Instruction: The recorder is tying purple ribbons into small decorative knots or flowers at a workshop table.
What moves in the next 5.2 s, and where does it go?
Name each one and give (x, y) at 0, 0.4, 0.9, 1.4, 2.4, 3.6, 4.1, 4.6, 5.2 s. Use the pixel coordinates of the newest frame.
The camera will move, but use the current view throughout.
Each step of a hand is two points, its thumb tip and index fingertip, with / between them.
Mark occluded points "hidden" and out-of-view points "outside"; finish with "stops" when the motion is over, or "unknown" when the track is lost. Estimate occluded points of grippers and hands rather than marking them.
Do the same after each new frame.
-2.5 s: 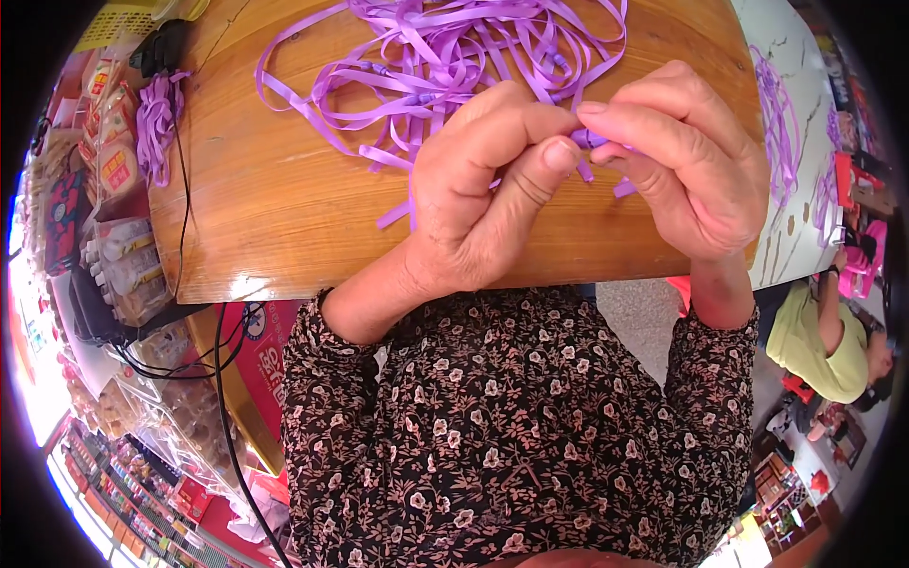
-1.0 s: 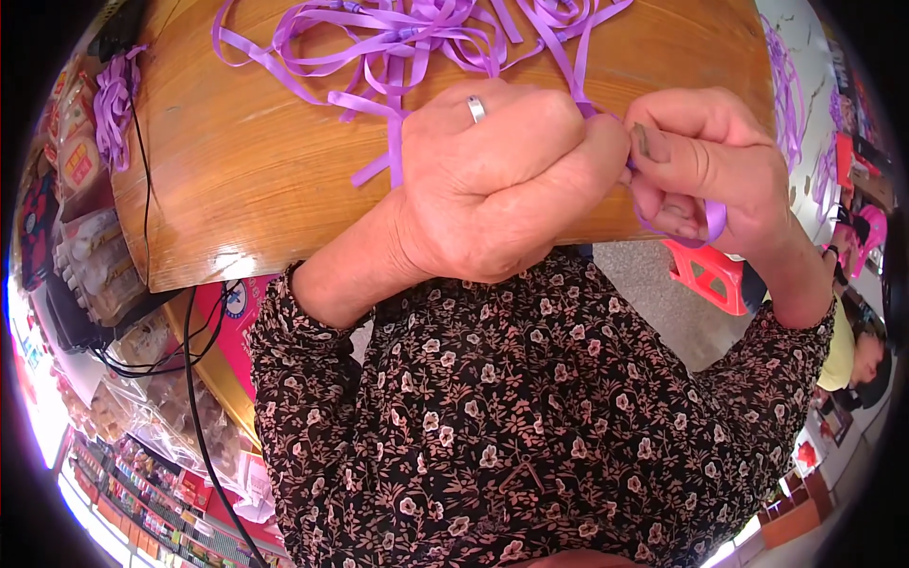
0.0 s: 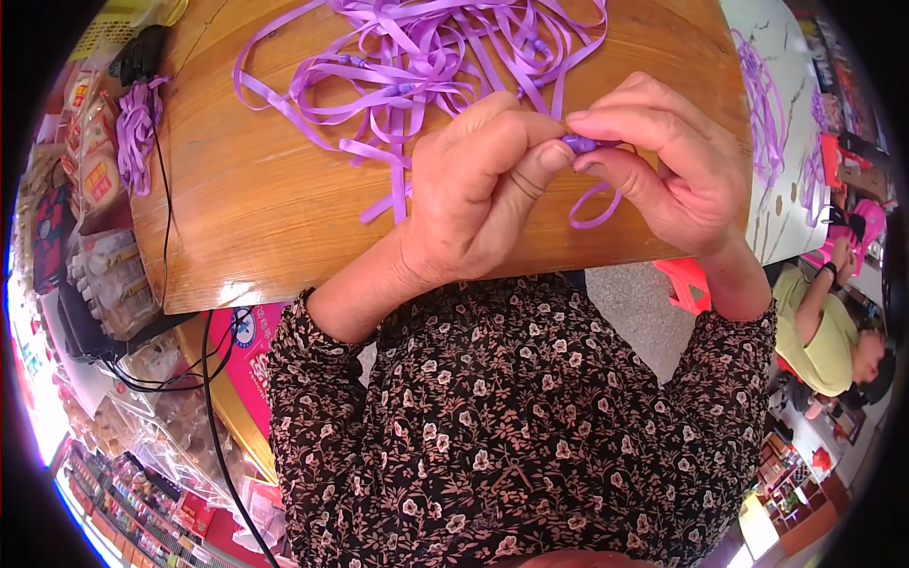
purple ribbon with bead clasp: (579, 145) (574, 135) (578, 126) (747, 63) hidden hidden hidden hidden hidden
purple ribbon with bead clasp: hidden hidden hidden hidden hidden (410, 78) outside outside (395, 14)
left hand: (563, 151)/(563, 141) (549, 126)/(567, 138) (558, 131)/(562, 125) (473, 85)/(468, 46) (248, 44)/(250, 37) (296, 18)/(301, 13) (349, 17)/(343, 10) (425, 17)/outside (377, 22)/outside
right hand: (589, 163)/(586, 111) (590, 152)/(585, 116) (597, 138)/(591, 111) (776, 102)/(777, 81) (534, 52)/(521, 33) (441, 78)/(426, 67) outside outside (460, 36)/outside

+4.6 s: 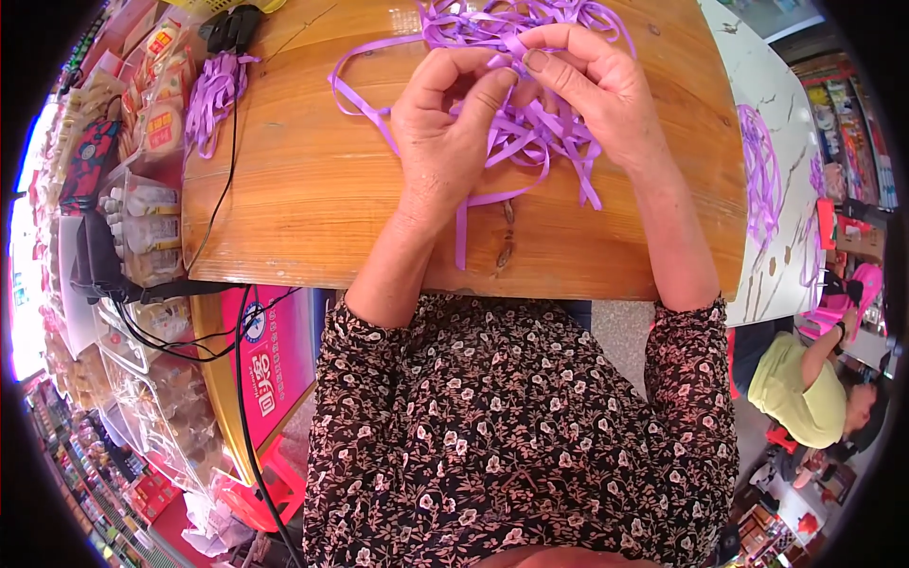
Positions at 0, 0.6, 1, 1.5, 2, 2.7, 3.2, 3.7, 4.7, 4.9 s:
purple ribbon with bead clasp: (513, 53) (495, 68) (553, 86) (454, 73) (554, 75) (619, 116) (613, 127) (619, 139) (607, 110) (602, 113)
left hand: (512, 75)/(499, 57) (485, 70)/(482, 45) (541, 73)/(542, 50) (402, 40)/(407, 34) (531, 62)/(538, 41) (584, 104)/(611, 71) (601, 120)/(600, 118) (606, 118)/(606, 112) (606, 114)/(604, 115) (599, 114)/(601, 117)
right hand: (535, 60)/(516, 47) (535, 94)/(518, 62) (573, 88)/(561, 64) (673, 99)/(664, 80) (548, 124)/(528, 82) (635, 125)/(618, 103) (640, 142)/(634, 124) (629, 160)/(616, 143) (612, 134)/(612, 106) (610, 136)/(606, 111)

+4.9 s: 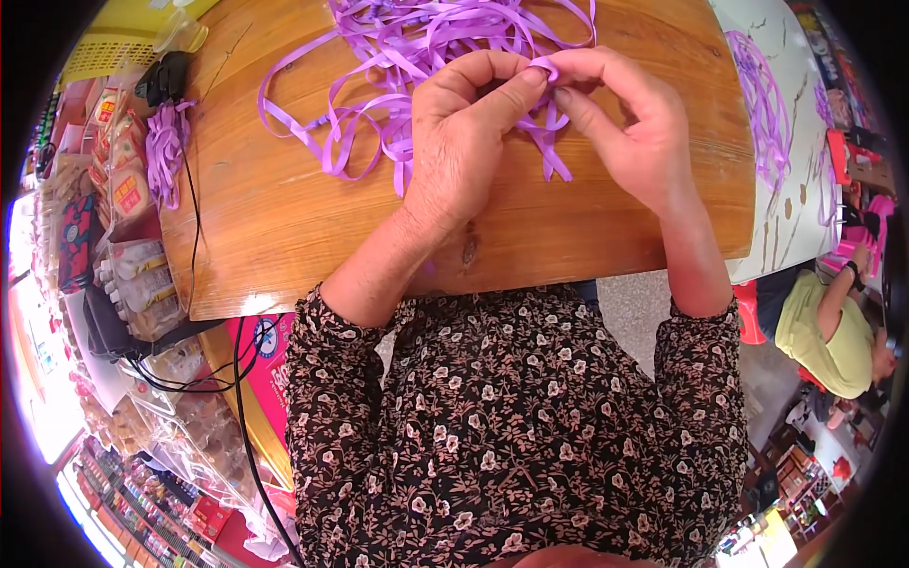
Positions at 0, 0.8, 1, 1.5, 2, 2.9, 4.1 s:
purple ribbon with bead clasp: (545, 68) (535, 67) (543, 70) (552, 61) (551, 59) (551, 65) (564, 70)
left hand: (539, 71)/(545, 74) (541, 73)/(538, 72) (549, 80)/(542, 68) (542, 73)/(535, 56) (538, 69)/(536, 56) (548, 76)/(552, 66) (537, 69)/(547, 70)
right hand: (564, 92)/(551, 63) (580, 72)/(580, 47) (573, 80)/(573, 59) (597, 81)/(581, 78) (577, 60)/(561, 55) (572, 71)/(580, 58) (599, 75)/(601, 71)

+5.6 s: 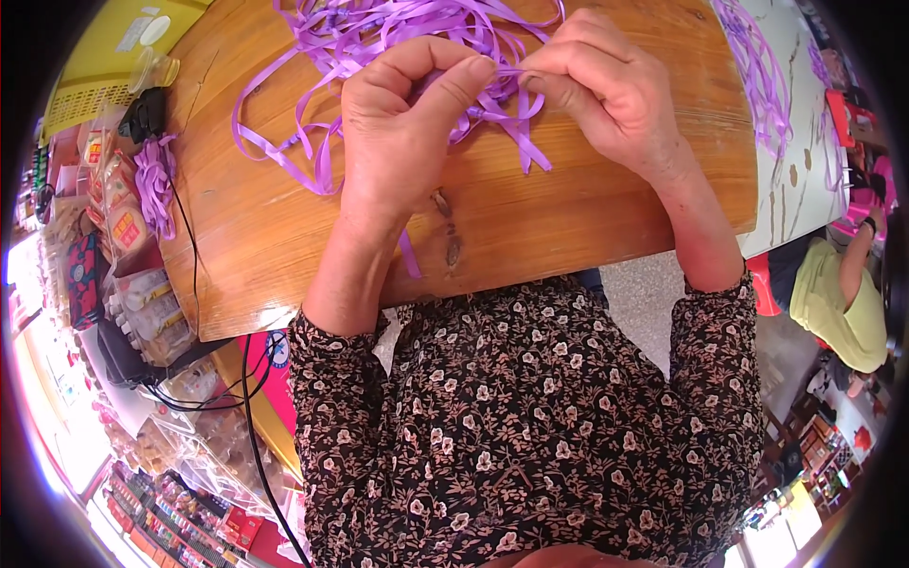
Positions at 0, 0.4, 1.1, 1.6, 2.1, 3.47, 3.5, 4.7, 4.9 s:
purple ribbon with bead clasp: (507, 72) (514, 66) outside (389, 87) (510, 59) (550, 67) (552, 69) (545, 84) (555, 99)
left hand: (487, 67)/(489, 68) (478, 63)/(487, 65) outside (75, 176)/(86, 158) (442, 38)/outside (506, 74)/(502, 50) (514, 69)/(511, 40) (515, 77)/(519, 73) (533, 87)/(535, 82)
right hand: (544, 88)/(529, 59) (537, 98)/(525, 39) (449, 211)/(397, 147) (611, 85)/(596, 70) (544, 78)/(532, 57) (579, 53)/(563, 35) (577, 54)/(562, 35) (569, 91)/(553, 76) (574, 118)/(563, 104)

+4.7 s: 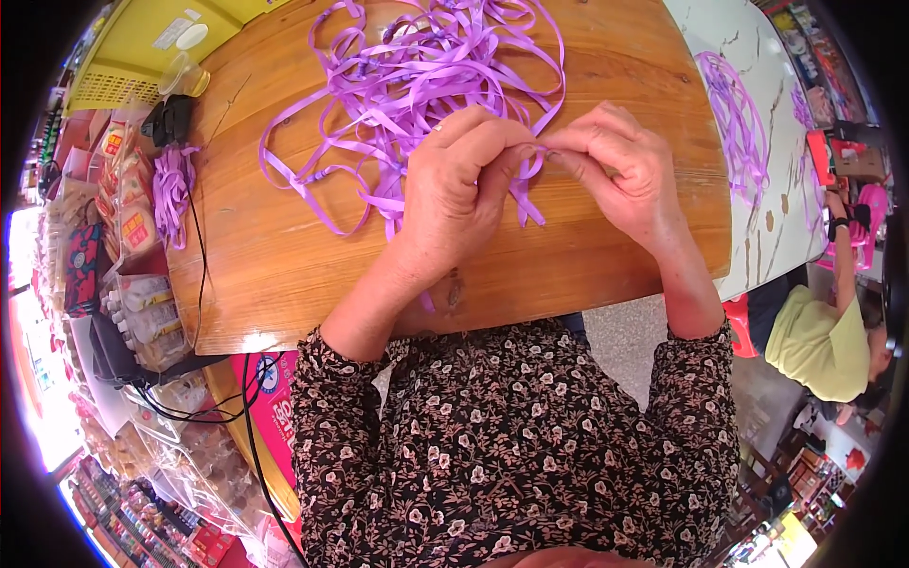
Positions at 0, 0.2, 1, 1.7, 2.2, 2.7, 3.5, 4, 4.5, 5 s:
purple ribbon with bead clasp: (543, 151) (551, 164) (528, 123) (526, 141) (520, 158) (527, 136) (531, 138) (538, 145) (546, 141) (543, 151)
left hand: (519, 143)/(523, 141) (533, 153)/(535, 149) (527, 145)/(529, 130) (521, 141)/(525, 143) (522, 150)/(526, 148) (524, 141)/(519, 136) (519, 144)/(522, 136) (526, 148)/(530, 142) (535, 152)/(537, 142) (535, 149)/(545, 155)
right hand: (562, 157)/(550, 143) (565, 181)/(557, 169) (546, 145)/(533, 118) (540, 151)/(525, 129) (548, 162)/(528, 141) (546, 145)/(541, 129) (550, 138)/(544, 119) (557, 148)/(555, 140) (564, 140)/(561, 136) (548, 165)/(541, 128)

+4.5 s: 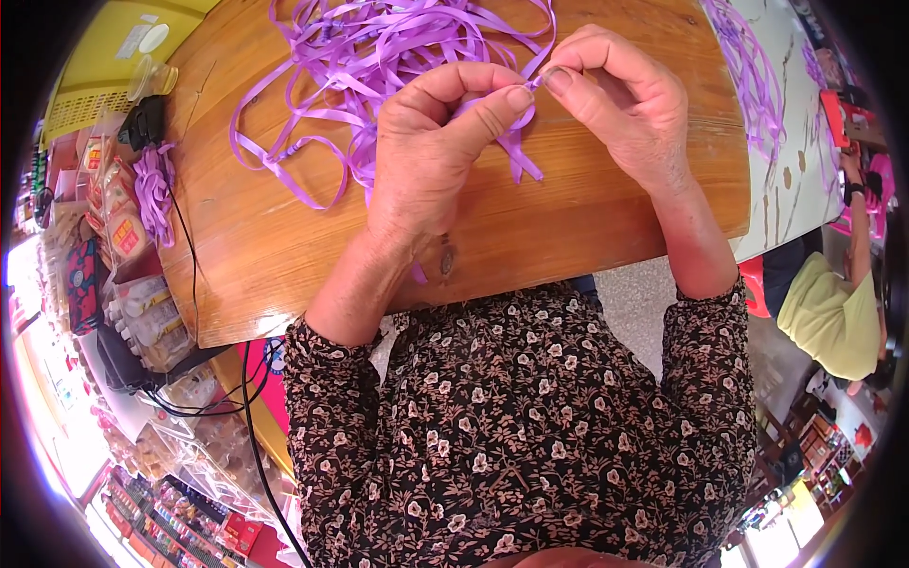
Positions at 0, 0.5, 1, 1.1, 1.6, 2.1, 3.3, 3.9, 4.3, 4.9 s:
purple ribbon with bead clasp: (534, 84) (532, 95) (531, 103) (524, 98) (519, 82) (525, 95) (488, 77) (430, 139) (458, 38) (405, 30)
left hand: (521, 97)/(523, 85) (521, 93)/(534, 100) (517, 99)/(525, 109) (514, 97)/(520, 108) (482, 75)/(499, 94) (504, 85)/(515, 102) (355, 118)/(353, 100) (413, 148)/(414, 132) (231, 179)/(225, 167) (152, 224)/(151, 214)
right hand: (557, 82)/(552, 77) (540, 112)/(526, 69) (538, 112)/(533, 82) (542, 108)/(540, 89) (554, 107)/(547, 61) (550, 104)/(542, 80) (795, 36)/(794, 29) (472, 142)/(450, 110) (766, 48)/(756, 26) (785, 65)/(780, 49)

